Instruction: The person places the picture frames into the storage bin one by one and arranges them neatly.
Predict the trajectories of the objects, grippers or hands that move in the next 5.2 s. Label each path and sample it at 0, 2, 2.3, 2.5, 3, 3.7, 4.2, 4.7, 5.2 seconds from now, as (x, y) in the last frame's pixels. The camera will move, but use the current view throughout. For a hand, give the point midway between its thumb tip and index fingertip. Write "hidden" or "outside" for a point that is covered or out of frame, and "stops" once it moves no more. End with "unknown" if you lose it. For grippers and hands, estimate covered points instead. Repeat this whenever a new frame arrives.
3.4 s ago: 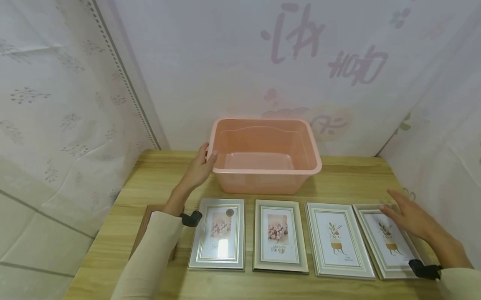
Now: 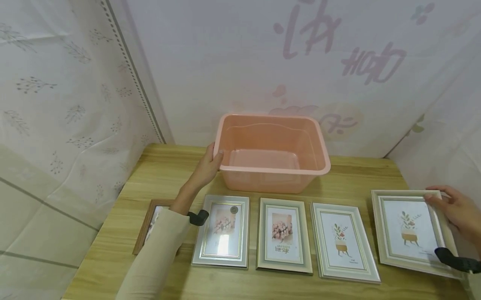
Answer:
cream picture frame with plant print: (412, 231) (399, 144) (396, 125) (386, 118) (358, 107) (329, 112) (319, 113) (314, 126) (312, 135)
right hand: (422, 193) (448, 118) (446, 102) (438, 98) (402, 89) (365, 93) (355, 93) (345, 106) (335, 118)

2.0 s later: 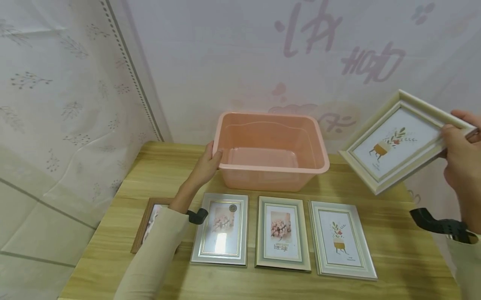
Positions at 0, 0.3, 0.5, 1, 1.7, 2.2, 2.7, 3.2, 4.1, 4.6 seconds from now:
cream picture frame with plant print: (398, 142) (395, 124) (386, 117) (359, 106) (329, 110) (319, 111) (314, 124) (312, 134) (304, 144) (303, 147)
right hand: (446, 117) (445, 101) (437, 97) (402, 88) (365, 92) (355, 91) (345, 105) (335, 117) (314, 131) (313, 138)

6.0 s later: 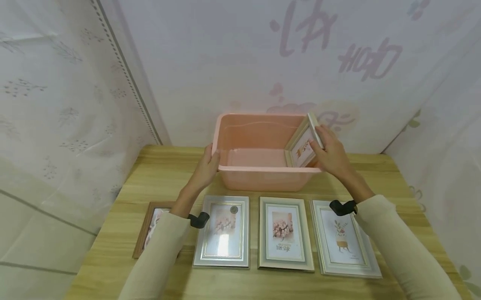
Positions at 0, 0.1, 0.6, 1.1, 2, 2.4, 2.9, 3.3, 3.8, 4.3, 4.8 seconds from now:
white picture frame with plant print: (343, 238) (343, 238) (343, 238) (343, 238) (343, 238) (343, 238) (343, 238) (344, 239) (348, 239) (352, 241) (355, 240)
right hand: (309, 132) (310, 131) (329, 130) (341, 154) (344, 193) (339, 208) (340, 211) (340, 210) (347, 210) (353, 210) (361, 212)

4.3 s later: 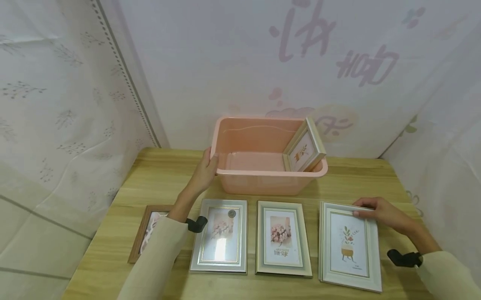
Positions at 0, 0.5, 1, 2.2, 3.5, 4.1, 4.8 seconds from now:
white picture frame with plant print: (349, 245) (352, 244) (356, 226) (345, 145) (304, 131) (297, 139) (294, 142)
right hand: (350, 214) (358, 216) (367, 202) (382, 116) (328, 112) (317, 121) (311, 126)

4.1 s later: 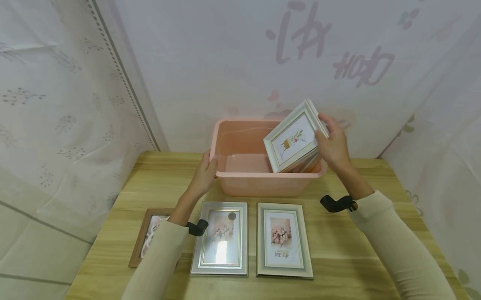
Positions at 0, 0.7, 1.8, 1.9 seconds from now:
right hand: (315, 121) (308, 126) (298, 133) unknown

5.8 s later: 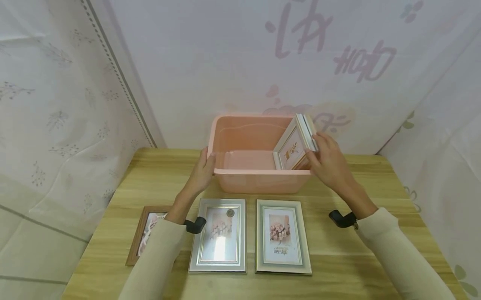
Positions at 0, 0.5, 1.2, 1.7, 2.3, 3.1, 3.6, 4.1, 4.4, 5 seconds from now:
right hand: (306, 143) (309, 145) (318, 154) (321, 161) (322, 173) (297, 195) (287, 203) (284, 207) (284, 206) (288, 203)

